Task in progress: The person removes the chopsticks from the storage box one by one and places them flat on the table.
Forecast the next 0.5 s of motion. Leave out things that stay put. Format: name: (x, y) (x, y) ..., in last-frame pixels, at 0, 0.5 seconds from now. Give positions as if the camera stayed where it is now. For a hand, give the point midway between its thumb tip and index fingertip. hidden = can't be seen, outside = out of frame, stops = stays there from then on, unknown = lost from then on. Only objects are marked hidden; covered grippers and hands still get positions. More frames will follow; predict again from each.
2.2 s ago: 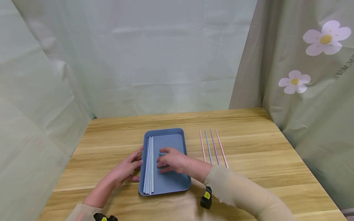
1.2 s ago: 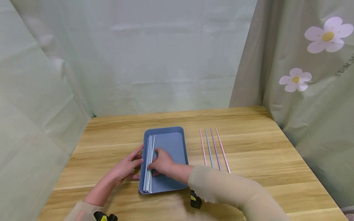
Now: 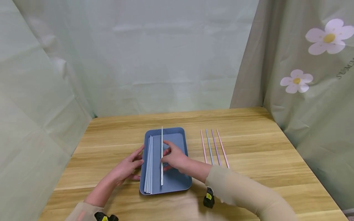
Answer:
pale green chopstick: (162, 156) (172, 150)
right hand: (155, 151) (165, 145)

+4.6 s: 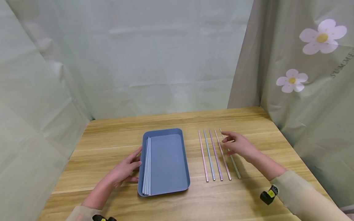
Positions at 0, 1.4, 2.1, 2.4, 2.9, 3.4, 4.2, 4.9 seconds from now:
light blue chopstick: (150, 166) (150, 166) (150, 166) (147, 165) (148, 165) (148, 165) (155, 160) (172, 150)
right hand: (216, 139) (150, 159) (143, 163) (140, 163) (140, 163) (141, 163) (147, 156) (166, 147)

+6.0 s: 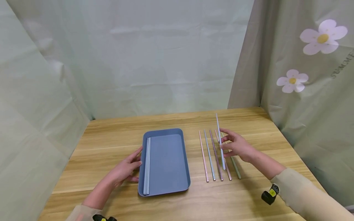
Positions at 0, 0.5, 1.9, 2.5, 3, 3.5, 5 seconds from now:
light blue chopstick: (221, 142) (234, 142) (239, 154) stops
right hand: (214, 138) (228, 138) (230, 151) (231, 151) (232, 147) (214, 138) (145, 161)

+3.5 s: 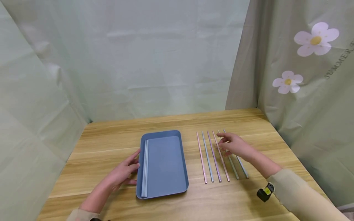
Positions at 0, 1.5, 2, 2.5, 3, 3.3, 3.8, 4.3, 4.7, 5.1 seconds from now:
light blue chopstick: (147, 168) (147, 168) (146, 168) (147, 168) (152, 163) (163, 155) (181, 148) (200, 146) (220, 143) (235, 141)
right hand: (212, 139) (143, 163) (138, 164) (139, 165) (146, 158) (156, 151) (174, 144) (193, 141) (214, 138) (229, 137)

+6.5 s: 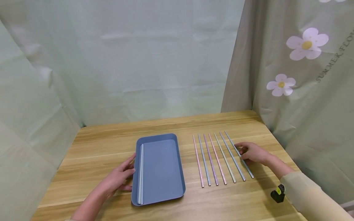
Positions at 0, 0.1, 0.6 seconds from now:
light blue chopstick: (240, 155) (239, 155) (249, 172)
right hand: (232, 153) (232, 152) (202, 141)

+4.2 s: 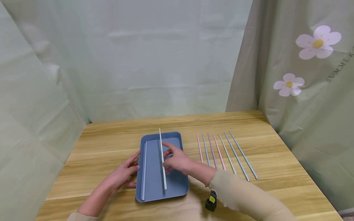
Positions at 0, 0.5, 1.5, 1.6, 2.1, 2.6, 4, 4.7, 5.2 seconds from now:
pale green chopstick: (163, 159) (170, 156) (212, 149) (216, 148) (242, 145) (250, 151) stops
right hand: (155, 154) (163, 152) (206, 144) (210, 144) (235, 141) (242, 147) (241, 140) (193, 144) (163, 154)

